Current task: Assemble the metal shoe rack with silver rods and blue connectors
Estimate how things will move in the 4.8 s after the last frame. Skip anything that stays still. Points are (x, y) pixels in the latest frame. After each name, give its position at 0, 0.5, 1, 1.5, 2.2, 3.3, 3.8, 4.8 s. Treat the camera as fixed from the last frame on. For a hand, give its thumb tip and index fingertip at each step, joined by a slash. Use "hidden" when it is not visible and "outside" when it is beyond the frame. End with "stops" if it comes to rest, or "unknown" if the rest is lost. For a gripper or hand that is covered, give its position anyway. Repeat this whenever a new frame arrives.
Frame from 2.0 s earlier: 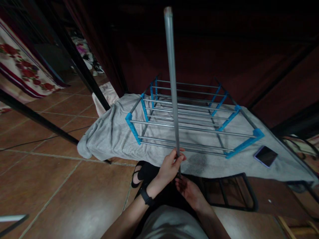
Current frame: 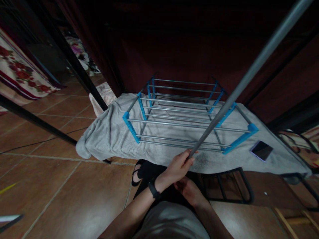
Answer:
silver metal rod: (234, 96) (233, 159) (201, 168) (196, 165) (178, 155) (177, 143) (178, 144) (180, 140)
left hand: (194, 159)/(198, 153) (188, 166)/(196, 160) (178, 167)/(185, 162) (174, 165)/(182, 160) (157, 157)/(163, 153) (161, 148)/(162, 145) (158, 145)/(163, 140) (116, 129)/(124, 127)
right hand: (178, 177)/(177, 177) (188, 173)/(185, 170) (201, 171)/(200, 165) (205, 168)/(205, 166) (209, 155)/(208, 154) (210, 141)/(209, 140) (202, 144)/(200, 145) (185, 142)/(182, 136)

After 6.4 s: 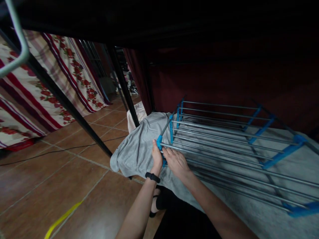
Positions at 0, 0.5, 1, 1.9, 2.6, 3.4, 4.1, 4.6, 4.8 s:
silver metal rod: (217, 175) (216, 174) (216, 174) (221, 175) (216, 169) (225, 173) (225, 170) stops
metal shoe rack with blue connectors: (218, 146) (216, 145) (216, 145) (217, 143) (214, 140) (223, 143) stops
left hand: (154, 141)/(159, 150) (153, 140)/(162, 146) (154, 141)/(166, 146) (154, 141)/(165, 146) (154, 143)/(162, 145) (238, 189)/(250, 179) (248, 179)/(259, 177) stops
right hand: (167, 155)/(162, 149) (168, 153)/(161, 146) (167, 154)/(163, 148) (167, 155)/(163, 150) (194, 161)/(190, 160) (317, 224)/outside (317, 200)/outside outside outside

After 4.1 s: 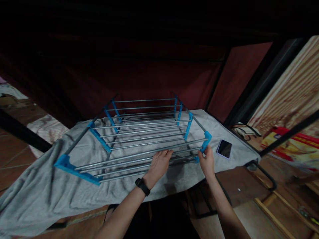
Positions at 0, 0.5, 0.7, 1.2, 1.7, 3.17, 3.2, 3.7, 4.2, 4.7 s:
silver metal rod: (152, 160) (152, 161) (153, 160) (152, 161) (148, 161) (161, 161) (161, 161) (162, 162) (155, 159) (154, 160)
left hand: (167, 158)/(174, 153) (167, 158)/(174, 153) (168, 158)/(174, 152) (168, 157)/(175, 152) (168, 159)/(175, 154) (94, 184)/(95, 178) (94, 184)/(95, 178) (96, 182)/(95, 179) (83, 174)/(78, 166) (71, 169)/(72, 162)
right hand: (200, 152)/(204, 144) (200, 150)/(204, 147) (201, 150)/(204, 148) (202, 149)/(203, 148) (202, 151)/(204, 150) (120, 176)/(118, 176) (120, 176)/(117, 176) (119, 176)/(117, 174) (112, 172)/(104, 166) (110, 165)/(103, 160)

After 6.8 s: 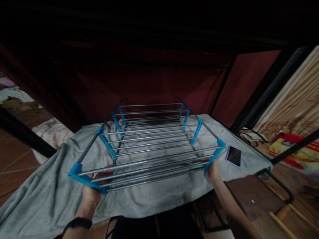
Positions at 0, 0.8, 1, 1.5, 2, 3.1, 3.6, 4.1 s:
metal shoe rack with blue connectors: (154, 141) (156, 142) (158, 140) (157, 138) stops
left hand: (95, 172)/(107, 170) (77, 143)/(86, 135) (139, 125)/(140, 123) (181, 130)/(185, 127) (184, 129)/(190, 125) (182, 127)/(189, 123) (182, 127)/(189, 124) (183, 127)/(189, 126)
right hand: (211, 158)/(205, 160) (221, 139)/(219, 137) (213, 128)/(211, 127) (202, 124)/(199, 122) (199, 123)/(196, 122) (199, 123)/(196, 123) unknown

